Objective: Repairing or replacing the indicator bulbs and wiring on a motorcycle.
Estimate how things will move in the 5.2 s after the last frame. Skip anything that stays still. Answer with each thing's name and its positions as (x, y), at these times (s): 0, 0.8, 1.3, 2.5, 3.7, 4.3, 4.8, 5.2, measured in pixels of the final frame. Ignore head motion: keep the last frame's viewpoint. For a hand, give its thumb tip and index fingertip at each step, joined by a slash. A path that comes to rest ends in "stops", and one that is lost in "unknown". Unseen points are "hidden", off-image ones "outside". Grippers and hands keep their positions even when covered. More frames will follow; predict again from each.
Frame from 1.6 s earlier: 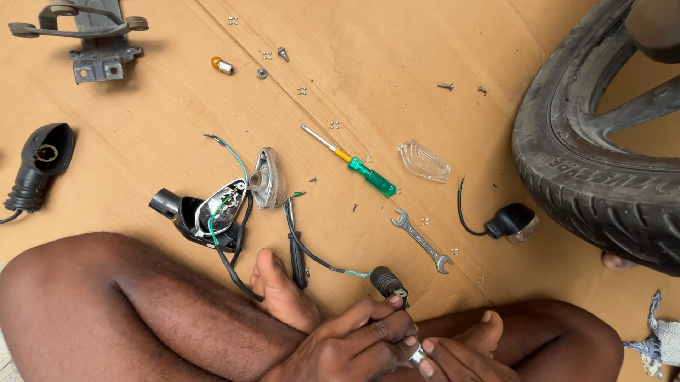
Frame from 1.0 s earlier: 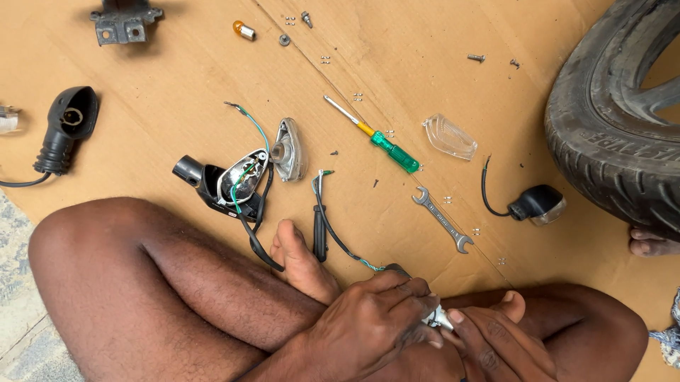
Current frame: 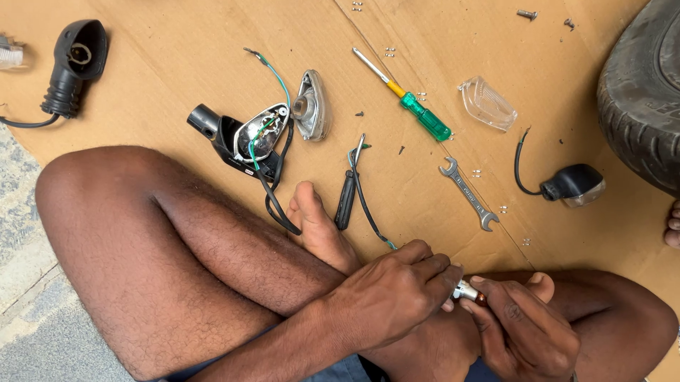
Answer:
black indicator housing with bulb socket and green wires: (455, 290) (457, 287) (457, 283) (452, 302) (454, 294) (455, 289) (452, 287) (438, 287)
amber indicator bulb: (475, 295) (473, 291) (469, 286) (470, 305) (468, 295) (471, 292) (463, 291) (456, 289)
left hand: (438, 304)/(454, 270) (439, 300)/(447, 270) (436, 296)/(443, 267) (430, 319)/(447, 298) (453, 317)/(448, 276) (441, 305)/(442, 271) (434, 299)/(432, 279) (421, 300)/(423, 289)
right hand: (469, 298)/(481, 281) (468, 291)/(479, 273) (462, 286)/(467, 270) (477, 303)/(482, 286) (457, 311)/(475, 277) (465, 290)/(472, 270) (463, 283)/(471, 265) (451, 291)/(461, 270)

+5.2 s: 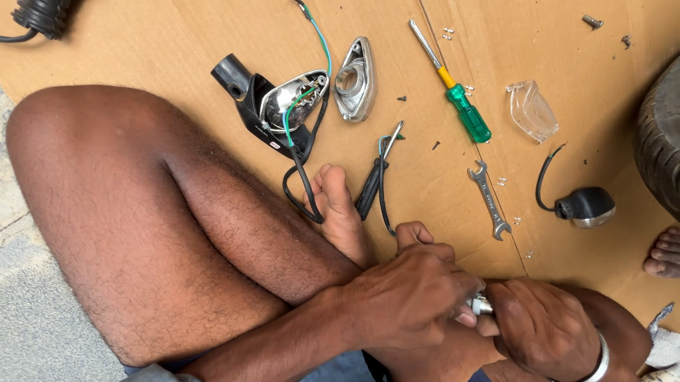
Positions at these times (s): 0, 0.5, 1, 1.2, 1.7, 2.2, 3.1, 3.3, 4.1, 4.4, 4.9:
black indicator housing with bulb socket and green wires: (475, 305) (462, 300) (457, 297) (467, 294) (478, 292) (491, 225) (469, 106) (465, 106) (463, 98) (462, 111) (467, 99)
amber indicator bulb: (486, 307) (485, 305) (499, 306) (501, 302) (504, 303) (533, 242) (474, 154) (471, 156) (474, 163) (471, 162) (477, 157)
left hand: (455, 315)/(457, 304) (445, 312)/(469, 290) (475, 329)/(476, 277) (480, 326)/(486, 282) (474, 310)/(487, 277) (503, 258)/(491, 220) (455, 124)/(463, 102) (456, 122)/(459, 102) (450, 121)/(473, 87) (440, 134)/(467, 101) (461, 118)/(472, 89)
right hand: (478, 307)/(494, 289) (480, 313)/(488, 290) (496, 318)/(509, 293) (502, 312)/(517, 284) (498, 306)/(513, 287) (522, 246)/(538, 223) (472, 159)/(478, 135) (476, 164)/(481, 133) (486, 175)/(481, 130) (478, 172)/(480, 128) (486, 168)/(481, 130)

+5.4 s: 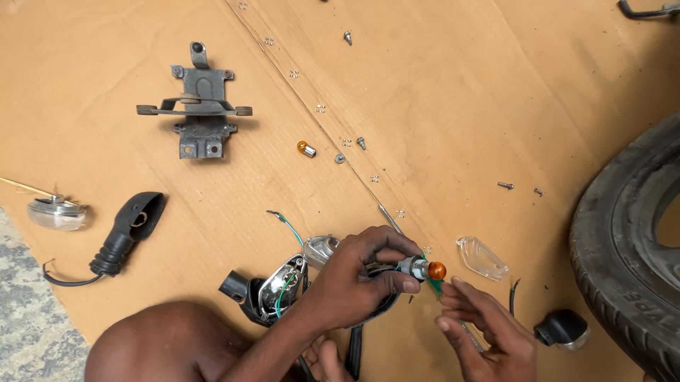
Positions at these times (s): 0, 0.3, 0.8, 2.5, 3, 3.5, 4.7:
black indicator housing with bulb socket and green wires: (382, 292) (383, 381) (396, 357) outside hidden hidden outside
amber indicator bulb: (435, 271) (444, 340) (423, 312) hidden hidden hidden hidden
left hand: (420, 288)/(416, 257) (424, 354)/(429, 317) (414, 360)/(415, 322) outside unknown
right hand: (444, 317)/(462, 279) (421, 352)/(442, 310) (428, 354)/(423, 327) outside unknown

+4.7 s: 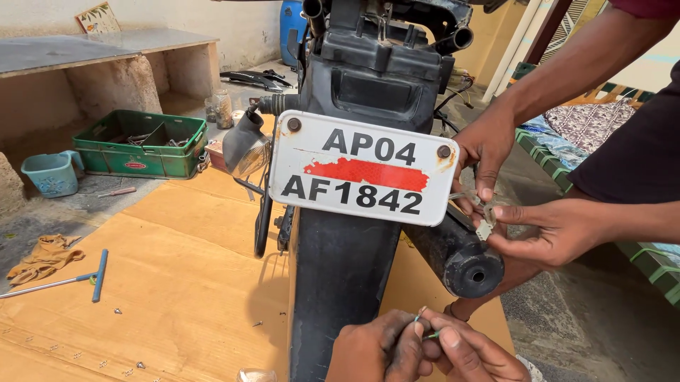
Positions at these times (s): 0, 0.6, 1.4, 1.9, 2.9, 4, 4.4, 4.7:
black indicator housing with bulb socket and green wires: (425, 332) (439, 270) (442, 244) (439, 246) (434, 249) (443, 246) (443, 250) hidden
left hand: (419, 330)/(426, 331) (432, 253)/(436, 262) (437, 231)/(432, 234) (438, 243)/(435, 238) (427, 237)/(433, 246) (437, 240)/(435, 239) (431, 246)/(433, 240) (431, 241)/(429, 240)
right hand: (453, 338)/(433, 322) (499, 218)/(519, 193) (456, 221)/(463, 207) (460, 228)/(459, 219) (466, 229)/(463, 216) (477, 255)/(475, 242) (474, 243)/(483, 227) (451, 227)/(452, 203)

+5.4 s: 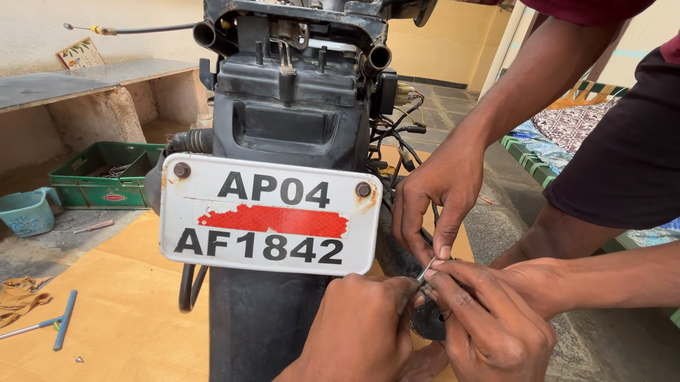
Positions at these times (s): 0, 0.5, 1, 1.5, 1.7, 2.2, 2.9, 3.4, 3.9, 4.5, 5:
left hand: (412, 307)/(410, 300) (414, 308)/(410, 301) (417, 345)/(399, 279) (415, 311)/(409, 276) (412, 312)/(412, 271) (399, 307)/(396, 272) (391, 321)/(410, 298) (390, 319)/(390, 299) (402, 309)/(394, 291) (401, 304)/(404, 291) (408, 305)/(406, 292)
right hand: (461, 299)/(437, 271) (454, 297)/(432, 268) (443, 306)/(426, 270) (437, 310)/(437, 286) (439, 308)/(436, 285) (448, 309)/(426, 283) (444, 302)/(424, 277) (438, 300)/(420, 276) (431, 302)/(426, 273) (435, 299)/(430, 273) unknown

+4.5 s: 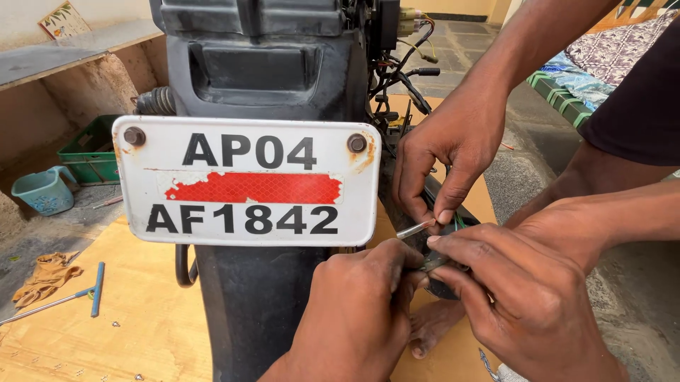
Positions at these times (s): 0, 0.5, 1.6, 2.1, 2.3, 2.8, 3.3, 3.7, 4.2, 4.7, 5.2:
black indicator housing with bulb socket and green wires: (419, 272) (419, 272) (423, 241) (441, 252) (443, 254) (446, 260) (450, 265) (432, 263) (438, 254) (437, 253) hidden
left hand: (410, 280)/(413, 266) (418, 281)/(415, 266) (418, 255)/(413, 248) (442, 283)/(432, 251) (446, 307)/(435, 252) (449, 287)/(448, 254) (439, 286)/(434, 266) (426, 282)/(420, 271) (435, 270)/(431, 259) (433, 269)/(428, 265) (433, 262)/(434, 258)

